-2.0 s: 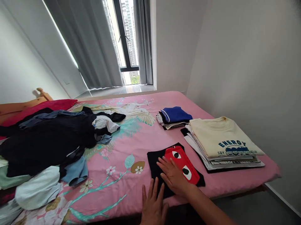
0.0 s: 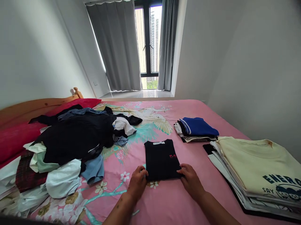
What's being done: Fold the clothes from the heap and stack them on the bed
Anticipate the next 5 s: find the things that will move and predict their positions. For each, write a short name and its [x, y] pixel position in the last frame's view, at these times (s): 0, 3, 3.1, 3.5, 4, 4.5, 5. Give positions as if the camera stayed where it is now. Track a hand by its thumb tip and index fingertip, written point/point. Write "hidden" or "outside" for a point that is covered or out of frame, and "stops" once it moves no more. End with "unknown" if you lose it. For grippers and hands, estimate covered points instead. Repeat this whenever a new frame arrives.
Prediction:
left hand: [144, 179]/[149, 177] [145, 150]/[146, 154] [144, 150]/[146, 153] [144, 148]/[146, 152] [143, 147]/[145, 150] [142, 146]/[144, 150] [145, 151]/[145, 157]

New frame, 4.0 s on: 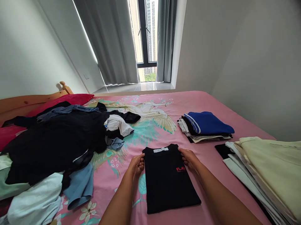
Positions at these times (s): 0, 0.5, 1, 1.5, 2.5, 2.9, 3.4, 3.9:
black T-shirt with red heart and PLAY logo: [168, 176] [167, 176] [167, 176] [167, 177] [168, 179] [169, 181] [170, 185] [170, 187]
left hand: [142, 151]/[144, 156] [141, 151]/[143, 156] [144, 158]/[144, 165] [146, 165]/[143, 173] [148, 177]/[141, 188] [149, 182]/[141, 194] [152, 197]/[142, 215] [152, 213]/outside
right hand: [177, 148]/[181, 151] [178, 147]/[182, 151] [180, 155]/[185, 160] [181, 161]/[187, 166] [186, 172]/[192, 178] [188, 176]/[196, 182] [193, 189]/[205, 197] [200, 201]/[210, 216]

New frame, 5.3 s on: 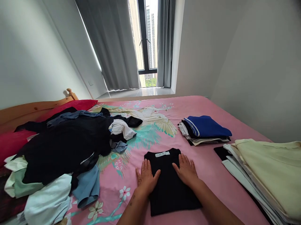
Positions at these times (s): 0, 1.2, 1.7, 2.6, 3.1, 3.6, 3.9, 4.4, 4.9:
black T-shirt with red heart and PLAY logo: [169, 180] [169, 180] [169, 180] [169, 180] [169, 180] [174, 195] [175, 198] [179, 198] outside
left hand: [157, 169]/[148, 160] [170, 217]/[172, 195] [158, 215]/[169, 193] [160, 181]/[152, 168] [147, 165]/[141, 160] [156, 205]/[155, 206] [157, 185]/[159, 190] [153, 186]/[156, 184] unknown
right hand: [174, 163]/[179, 155] [182, 211]/[177, 190] [200, 221]/[178, 192] [176, 182]/[179, 169] [183, 161]/[184, 154] [194, 194]/[193, 194] [184, 178]/[185, 180] [187, 178]/[188, 178] outside

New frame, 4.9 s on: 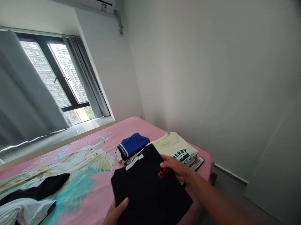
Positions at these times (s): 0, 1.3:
black T-shirt with red heart and PLAY logo: [148, 189] [177, 142]
right hand: [162, 167]/[154, 159] [178, 135]/[175, 133]

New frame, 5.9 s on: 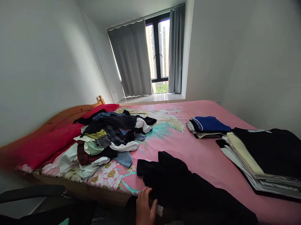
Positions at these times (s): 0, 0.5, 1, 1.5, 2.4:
black T-shirt with white tag: hidden [167, 158] [176, 174] [176, 174] [177, 170]

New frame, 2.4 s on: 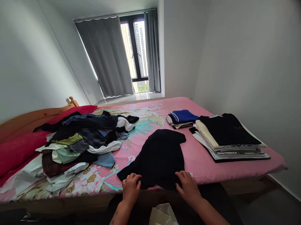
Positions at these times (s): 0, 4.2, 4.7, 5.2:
black T-shirt with white tag: [158, 159] [153, 150] [148, 155] [138, 133]
left hand: [138, 181]/[142, 177] [112, 155]/[115, 151] unknown
right hand: [180, 183]/[175, 174] [192, 127]/[191, 126] [213, 124]/[206, 119] [197, 111]/[196, 107]

